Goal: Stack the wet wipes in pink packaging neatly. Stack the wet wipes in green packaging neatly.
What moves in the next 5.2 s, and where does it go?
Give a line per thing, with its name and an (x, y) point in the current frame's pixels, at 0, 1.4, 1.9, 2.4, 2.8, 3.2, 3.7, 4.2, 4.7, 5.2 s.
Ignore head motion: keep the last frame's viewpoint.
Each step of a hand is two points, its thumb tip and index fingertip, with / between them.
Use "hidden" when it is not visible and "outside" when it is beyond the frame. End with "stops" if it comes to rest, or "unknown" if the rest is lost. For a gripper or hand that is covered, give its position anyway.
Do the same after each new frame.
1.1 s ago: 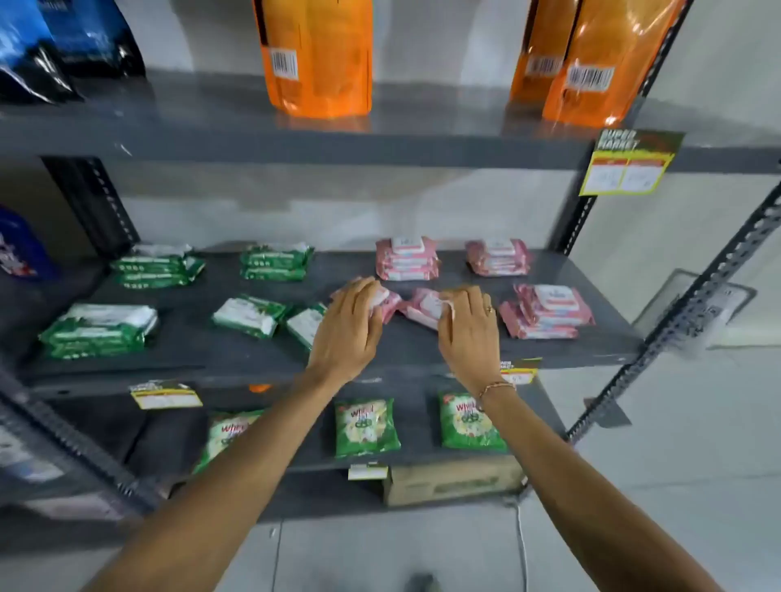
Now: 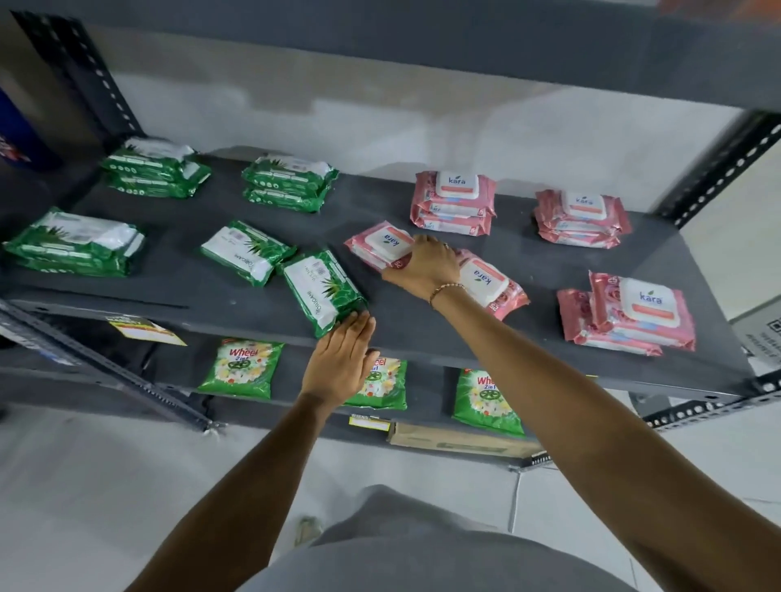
pink wet wipes pack: (383, 245) (471, 269) (461, 271) (474, 274) (466, 276) (462, 281) (460, 280) (462, 277) (437, 276) (437, 276)
pink wet wipes pack: (488, 286) (488, 286) (471, 324) (448, 311) (474, 311) (461, 321) (458, 320) (459, 315) (435, 309) (435, 309)
left hand: (374, 344)/(365, 322) (387, 347)/(380, 327) (456, 269)/(447, 306) (453, 302)/(413, 312) (448, 281)/(445, 300) (441, 263)/(437, 283) (438, 266)/(436, 278) (438, 263)/(440, 277) (278, 261)/(277, 254) (171, 331)/(161, 295)
right hand: (382, 271)/(413, 249) (475, 260)/(478, 279) (459, 259)/(469, 292) (470, 247)/(474, 232) (474, 254)/(497, 271) (476, 270)/(476, 299) (484, 265)/(480, 295) (485, 264)/(484, 296) (458, 237)/(450, 231) (303, 305)/(341, 265)

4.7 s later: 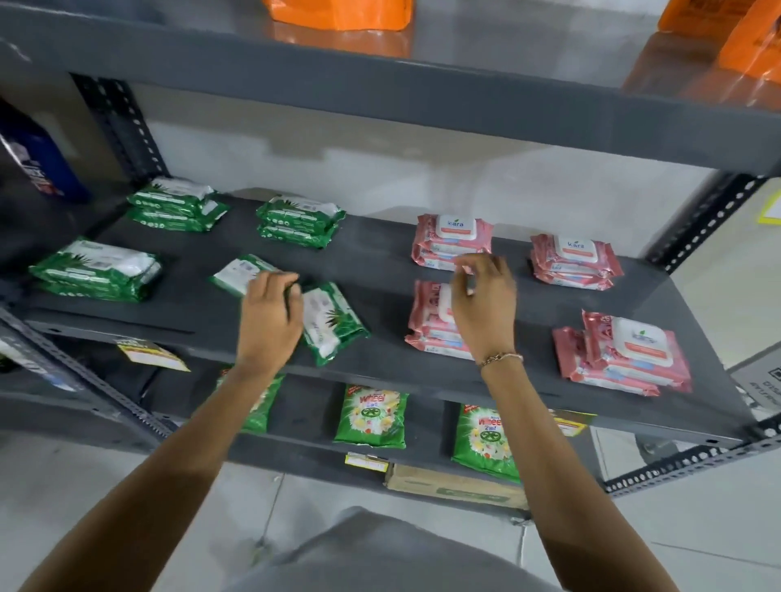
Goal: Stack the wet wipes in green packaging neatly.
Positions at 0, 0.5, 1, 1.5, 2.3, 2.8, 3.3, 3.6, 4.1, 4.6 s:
green wet wipes pack: (330, 321) (311, 308) (216, 265) (226, 270) (248, 272) (259, 276) (260, 281) (258, 283) stops
green wet wipes pack: (242, 276) (242, 276) (242, 276) (242, 276) (268, 307) (276, 308) (266, 313) (261, 313) (255, 314) (262, 316)
left hand: (292, 289)/(291, 283) (183, 354)/(177, 320) (168, 338)/(168, 317) (175, 317)/(190, 316) (226, 265)/(226, 277) (240, 262)/(247, 281) (241, 270)/(240, 285) (240, 272)/(245, 286) (240, 276)/(240, 284) (248, 222)/(257, 216)
right hand: (462, 272)/(454, 266) (312, 333)/(349, 297) (231, 286)/(248, 247) (233, 249)/(270, 243) (261, 270)/(322, 267) (269, 267)/(309, 285) (290, 276)/(300, 298) (281, 286)/(296, 297) (275, 291)/(296, 305) (326, 268)/(331, 278)

